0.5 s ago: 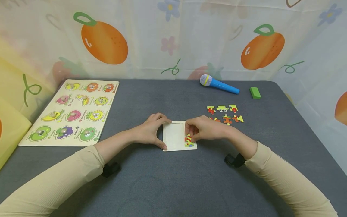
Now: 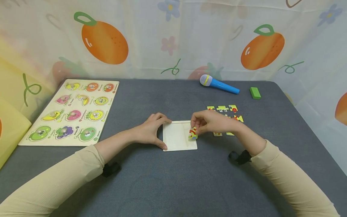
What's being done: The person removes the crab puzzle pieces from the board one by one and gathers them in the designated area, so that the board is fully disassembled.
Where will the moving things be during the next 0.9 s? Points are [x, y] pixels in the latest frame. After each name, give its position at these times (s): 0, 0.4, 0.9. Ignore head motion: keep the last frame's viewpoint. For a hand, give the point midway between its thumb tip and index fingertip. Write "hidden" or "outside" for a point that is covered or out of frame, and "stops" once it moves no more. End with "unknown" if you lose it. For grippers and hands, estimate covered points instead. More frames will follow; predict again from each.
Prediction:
colorful crab jigsaw piece: [193, 134] [207, 125] [235, 124]
right hand: [191, 131] [206, 123] [231, 120]

